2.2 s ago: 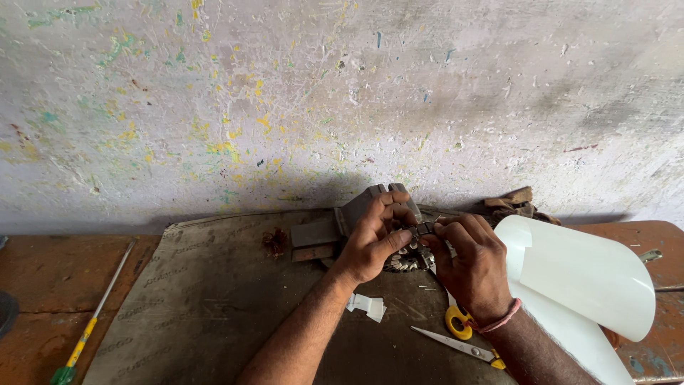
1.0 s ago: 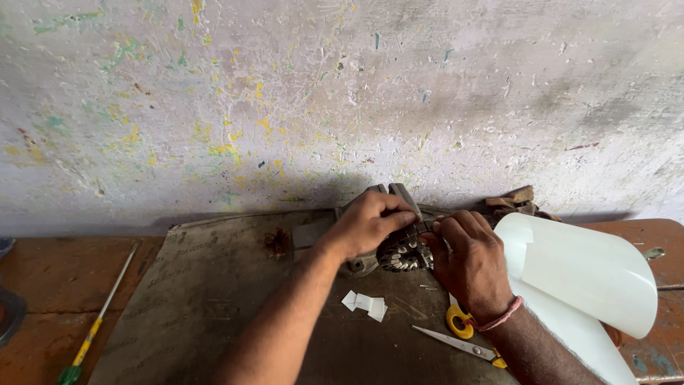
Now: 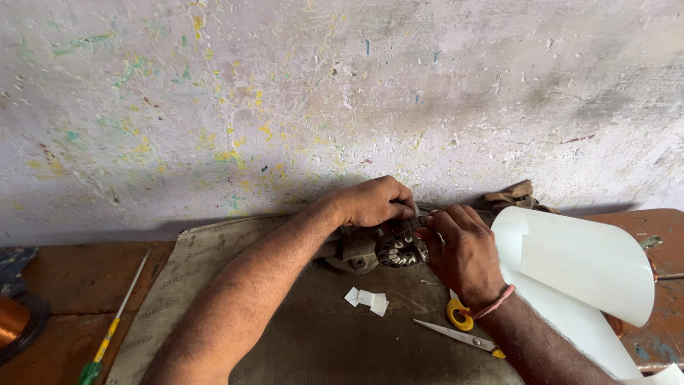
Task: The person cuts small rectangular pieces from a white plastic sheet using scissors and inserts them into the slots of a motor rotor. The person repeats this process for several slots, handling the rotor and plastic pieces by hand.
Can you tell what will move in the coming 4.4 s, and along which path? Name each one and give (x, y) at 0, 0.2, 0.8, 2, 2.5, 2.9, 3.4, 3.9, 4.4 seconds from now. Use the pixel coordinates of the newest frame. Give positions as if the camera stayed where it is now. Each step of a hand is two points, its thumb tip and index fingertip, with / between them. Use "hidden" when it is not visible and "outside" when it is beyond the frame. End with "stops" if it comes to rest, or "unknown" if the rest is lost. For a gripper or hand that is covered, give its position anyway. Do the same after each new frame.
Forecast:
left hand: (410, 216)/(411, 216) (410, 217)/(410, 216) (412, 243)/(406, 227) (407, 231)/(408, 227) (403, 222)/(407, 223) (400, 222)/(407, 220) (402, 229)/(406, 220) stops
right hand: (419, 231)/(429, 226) (420, 231)/(430, 226) (439, 245)/(431, 225) (442, 254)/(438, 223) (432, 270)/(421, 238) (425, 271)/(414, 230) (429, 262)/(414, 228) (435, 266)/(419, 233) (426, 264)/(418, 228)

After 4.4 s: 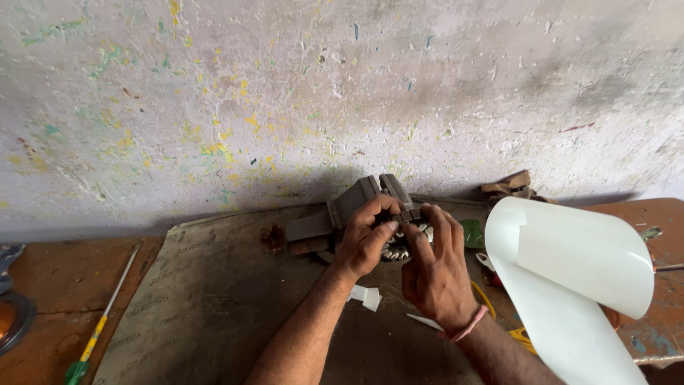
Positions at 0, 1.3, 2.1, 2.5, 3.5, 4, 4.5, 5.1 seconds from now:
large curled white plastic sheet: (565, 269) (618, 251) (638, 258) stops
yellow-handled scissors: (430, 323) (430, 323) (430, 323) (430, 323) (531, 342) (515, 328) stops
small white plastic piece: (372, 299) (372, 299) (372, 299) (372, 299) (372, 299) (411, 321) stops
small white plastic piece: (346, 295) (346, 295) (346, 295) (346, 295) (354, 274) (342, 277) stops
left hand: (391, 226)/(397, 216) (334, 300)/(333, 294) (342, 305)/(338, 301) (341, 303)/(339, 290) (355, 280)/(348, 278) (406, 317)/(406, 313) (405, 318)/(402, 287) (405, 316)/(403, 296)
right hand: (416, 258)/(407, 222) (517, 269)/(512, 261) (493, 257)/(491, 241) (432, 345)/(427, 322) (456, 319)/(454, 308) (426, 322)/(423, 307) (413, 321)/(410, 310) (416, 321)/(416, 311)

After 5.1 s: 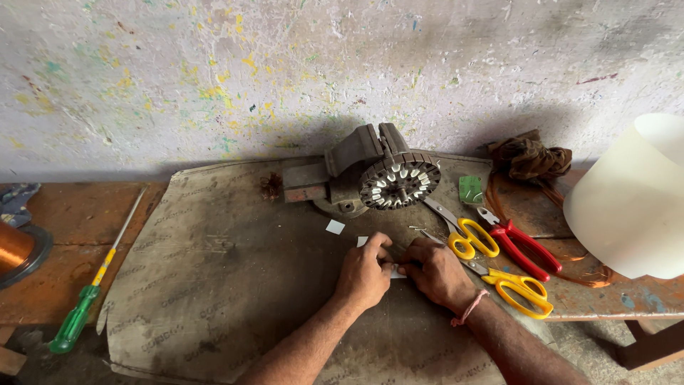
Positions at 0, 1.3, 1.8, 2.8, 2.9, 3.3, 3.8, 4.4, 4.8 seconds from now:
yellow-handled scissors: (499, 281) (499, 281) (499, 281) (522, 292) (521, 286) (536, 273) (499, 303) (496, 303) (502, 308)
left hand: (391, 265)/(390, 245) (392, 268)/(393, 254) (389, 270)/(394, 254) (392, 284)/(387, 267) (392, 280)/(384, 261) (400, 274)/(388, 248) (396, 287)/(392, 242) (400, 289)/(393, 244) (402, 290)/(383, 240)
right hand: (401, 269)/(402, 260) (406, 274)/(400, 267) (409, 278)/(399, 270) (453, 261)/(450, 250) (447, 254)/(440, 241) (457, 236)/(449, 236) (414, 264)/(417, 264) (413, 269)/(415, 263) (422, 257)/(422, 250)

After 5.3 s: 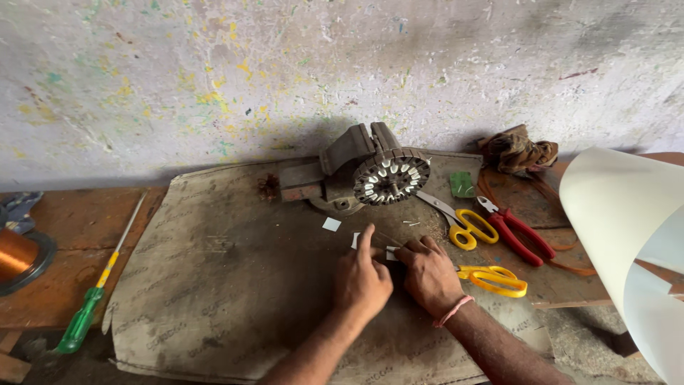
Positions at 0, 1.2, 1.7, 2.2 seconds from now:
left hand: (380, 264)/(369, 222) (374, 268)/(381, 228) (388, 256)/(388, 229) (384, 251)/(386, 248)
right hand: (406, 270)/(396, 255) (412, 280)/(399, 264) (421, 279)/(411, 268) (422, 263)/(418, 254)

